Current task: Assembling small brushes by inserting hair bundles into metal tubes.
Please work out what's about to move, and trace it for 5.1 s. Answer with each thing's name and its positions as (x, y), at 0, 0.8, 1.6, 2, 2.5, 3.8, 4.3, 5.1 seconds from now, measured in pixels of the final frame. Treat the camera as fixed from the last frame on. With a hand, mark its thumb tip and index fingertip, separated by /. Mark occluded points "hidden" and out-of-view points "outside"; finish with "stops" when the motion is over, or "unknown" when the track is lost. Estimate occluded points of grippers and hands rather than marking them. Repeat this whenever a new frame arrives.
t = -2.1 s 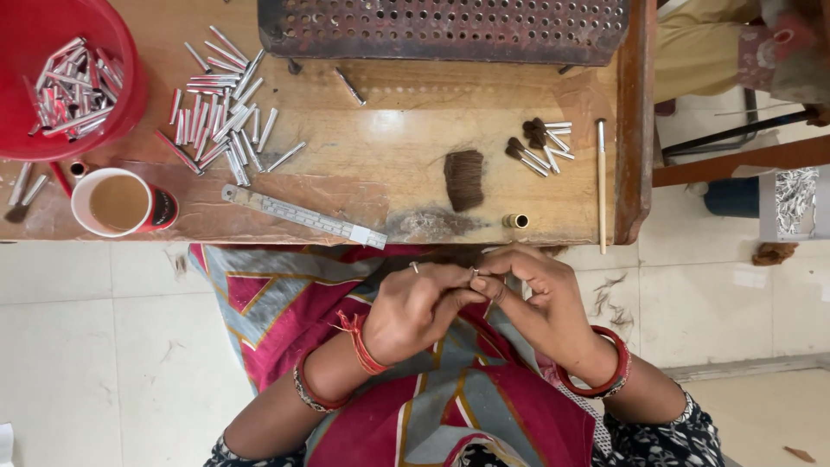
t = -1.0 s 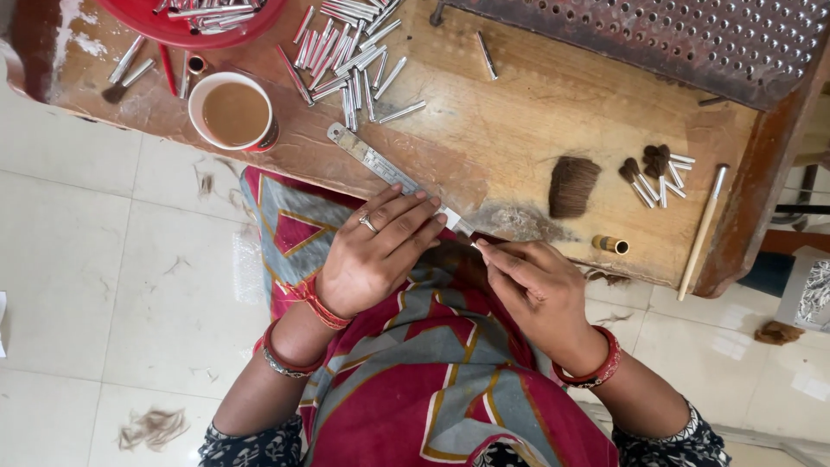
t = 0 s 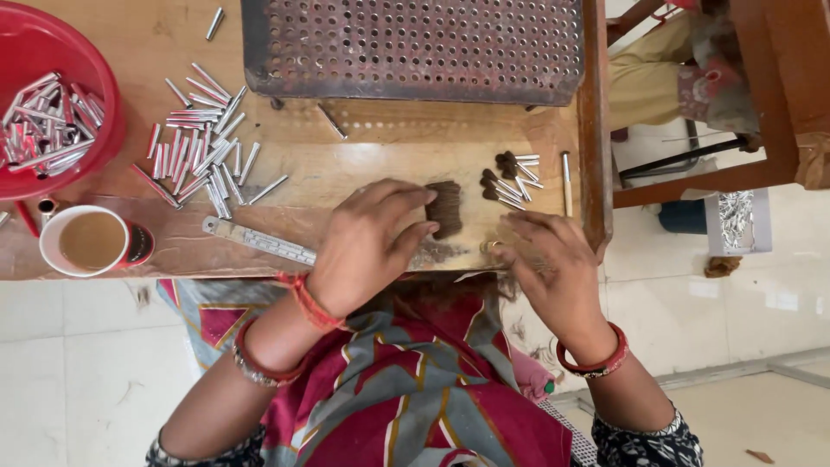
small tuft of brown hair: hidden hidden hidden hidden (441, 269) (495, 262) (502, 242) (500, 253)
left hand: (423, 225)/(425, 191) (446, 235)/(452, 206) (443, 245)/(453, 186) (444, 237)/(451, 185) (412, 251)/(402, 213) (464, 268)/(465, 262) (488, 251)/(501, 229) (482, 263)/(490, 222)
right hand: (513, 244)/(507, 219) (486, 267)/(458, 254) (468, 266)/(459, 258) (465, 275)/(458, 265) (467, 282)/(449, 259) (523, 264)/(528, 255) (519, 248)/(517, 237) (497, 268)/(512, 232)

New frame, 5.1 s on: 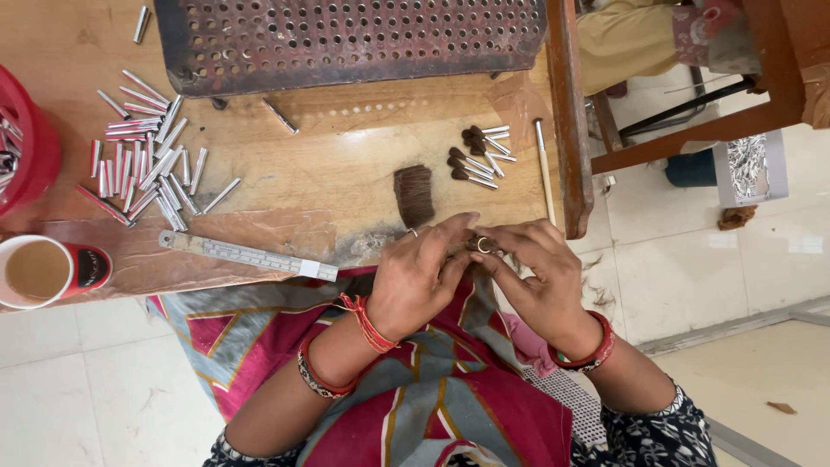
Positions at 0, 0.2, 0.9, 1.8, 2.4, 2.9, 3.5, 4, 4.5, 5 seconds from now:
small tuft of brown hair: (482, 244) (477, 234) (476, 236) (476, 236) (465, 280) (461, 282) (460, 303) (458, 291) (445, 287) (468, 304)
silver metal tube: hidden hidden hidden hidden hidden hidden hidden hidden (389, 246) (460, 297)
left hand: (465, 255)/(467, 212) (464, 256)/(463, 216) (473, 246)/(465, 227) (472, 253)/(463, 224) (455, 285)/(467, 288) (442, 284)/(447, 280) (454, 309)/(462, 307) (195, 182)/(188, 182) (381, 261)/(383, 221) (438, 286)/(440, 276)
right hand: (481, 258)/(493, 220) (482, 246)/(485, 223) (483, 248)/(486, 227) (486, 236)/(486, 226) (482, 282)/(478, 270) (483, 293)/(481, 279) (472, 310)/(465, 297) (478, 292)/(476, 277) (474, 296)/(465, 288) (478, 303)/(481, 292)

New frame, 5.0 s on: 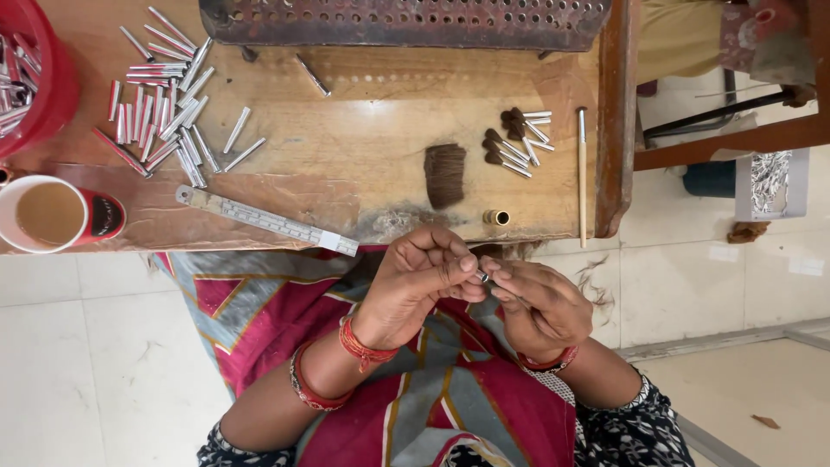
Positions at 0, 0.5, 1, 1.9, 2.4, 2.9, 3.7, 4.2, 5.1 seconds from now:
small tuft of brown hair: (489, 283) (484, 278) (481, 263) (484, 267) (486, 258) (478, 264) (484, 257) (488, 252) (494, 239)
silver metal tube: (481, 275) (478, 273) (470, 259) (470, 261) (470, 254) (461, 252) (424, 214) (458, 233) (473, 244)
left hand: (460, 261)/(463, 252) (461, 261)/(461, 256) (454, 252)/(452, 241) (455, 258)/(452, 244) (448, 253)/(449, 242) (458, 261)/(458, 245) (418, 217)/(421, 204) (445, 233)/(448, 218) (474, 255)/(470, 238)
right hand: (498, 283)/(503, 272) (492, 276)/(498, 264) (490, 264)/(489, 242) (490, 279)/(485, 252) (478, 285)/(495, 247) (486, 267)/(488, 249) (530, 253)/(516, 229) (496, 264)/(490, 241) (488, 251)/(487, 230)

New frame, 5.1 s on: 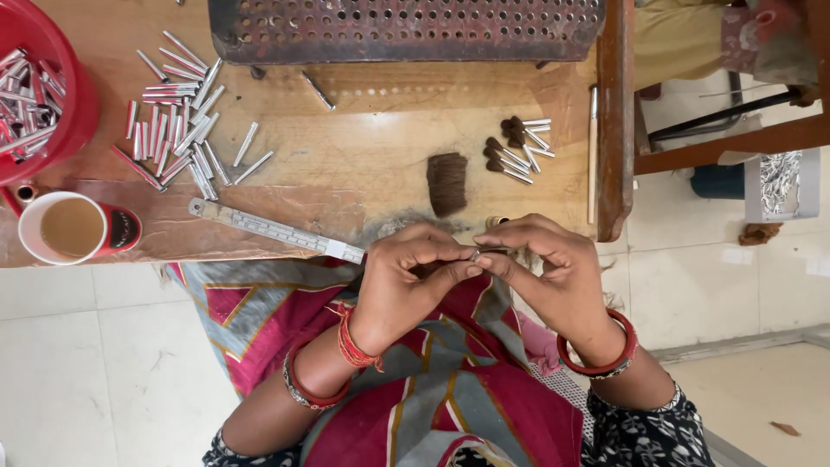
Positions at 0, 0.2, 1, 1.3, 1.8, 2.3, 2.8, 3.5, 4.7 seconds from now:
small tuft of brown hair: (493, 250) (483, 255) (464, 262) (428, 273) (372, 266) (360, 264) (532, 148) (535, 195) (535, 195)
silver metal tube: (472, 256) (469, 259) (472, 265) (444, 271) (382, 270) (369, 268) (551, 152) (557, 181) (557, 181)
left hand: (473, 267)/(468, 250) (474, 270)/(473, 256) (459, 277)/(447, 252) (399, 292)/(396, 286) (316, 282)/(322, 249) (323, 284)/(329, 254) (393, 226)/(390, 204) (462, 211)/(463, 189) (458, 213)/(465, 159)
right hand: (486, 262)/(486, 242) (484, 261)/(482, 251) (477, 277)/(476, 263) (451, 283)/(451, 265) (401, 281)/(390, 267) (389, 281)/(377, 265) (568, 166)/(560, 147) (478, 255)/(476, 234) (481, 254)/(476, 246)

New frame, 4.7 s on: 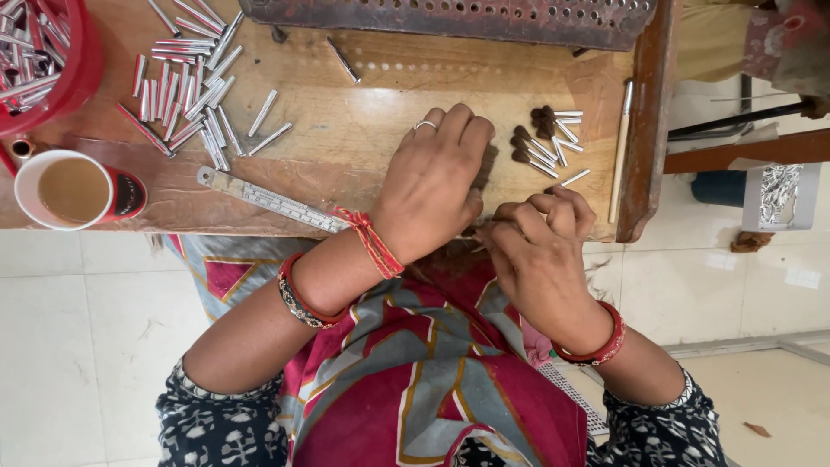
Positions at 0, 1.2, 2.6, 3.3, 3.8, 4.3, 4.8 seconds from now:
small tuft of brown hair: (475, 235) (501, 242) (525, 229) (518, 220) (519, 221) (518, 216) (512, 219)
left hand: (469, 197)/(481, 140) (482, 269)/(485, 271) (503, 231)/(519, 201) (501, 239)/(508, 189) (516, 236)/(506, 205) (503, 230)/(505, 207) (504, 238)/(498, 210)
right hand: (489, 241)/(485, 233) (496, 286)/(503, 252) (524, 240)/(544, 201) (512, 227)/(519, 204) (520, 234)/(524, 207) (515, 238)/(520, 199) (519, 219)/(520, 210)

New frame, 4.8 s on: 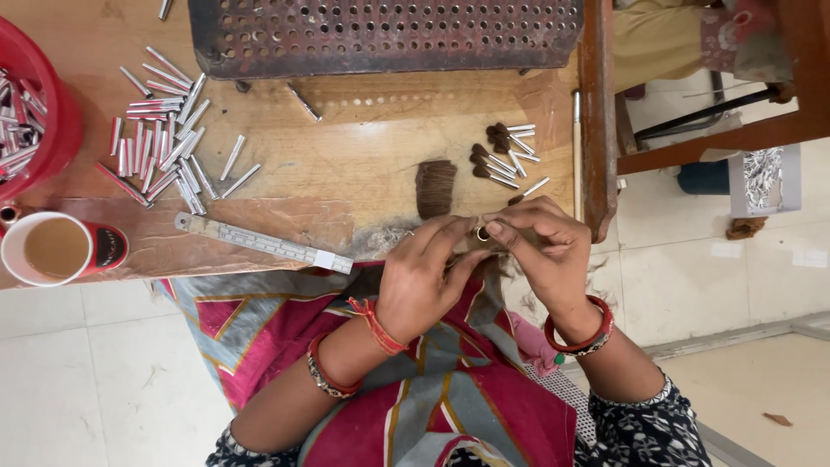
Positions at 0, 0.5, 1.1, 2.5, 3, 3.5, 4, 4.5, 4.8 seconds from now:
small tuft of brown hair: (484, 232) (481, 277) (473, 274) (470, 283) (475, 285) (485, 297) (471, 275) (484, 281) (481, 281)
silver metal tube: hidden hidden hidden hidden (453, 290) (475, 291) (462, 270) (464, 273) (456, 269)
left hand: (477, 251)/(468, 226) (466, 276)/(480, 280) (449, 277)/(454, 272) (185, 149)/(184, 135) (436, 276)/(435, 262) (456, 277)/(458, 271) (443, 263)/(442, 255) (443, 266)/(441, 256) (442, 270)/(436, 253)
right hand: (492, 231)/(492, 222) (497, 281)/(493, 271) (492, 281)/(488, 272) (493, 289)/(490, 275) (500, 296)/(494, 285) (491, 298)/(495, 286) (477, 287)/(473, 263) (474, 289)/(469, 255) (483, 301)/(486, 263)

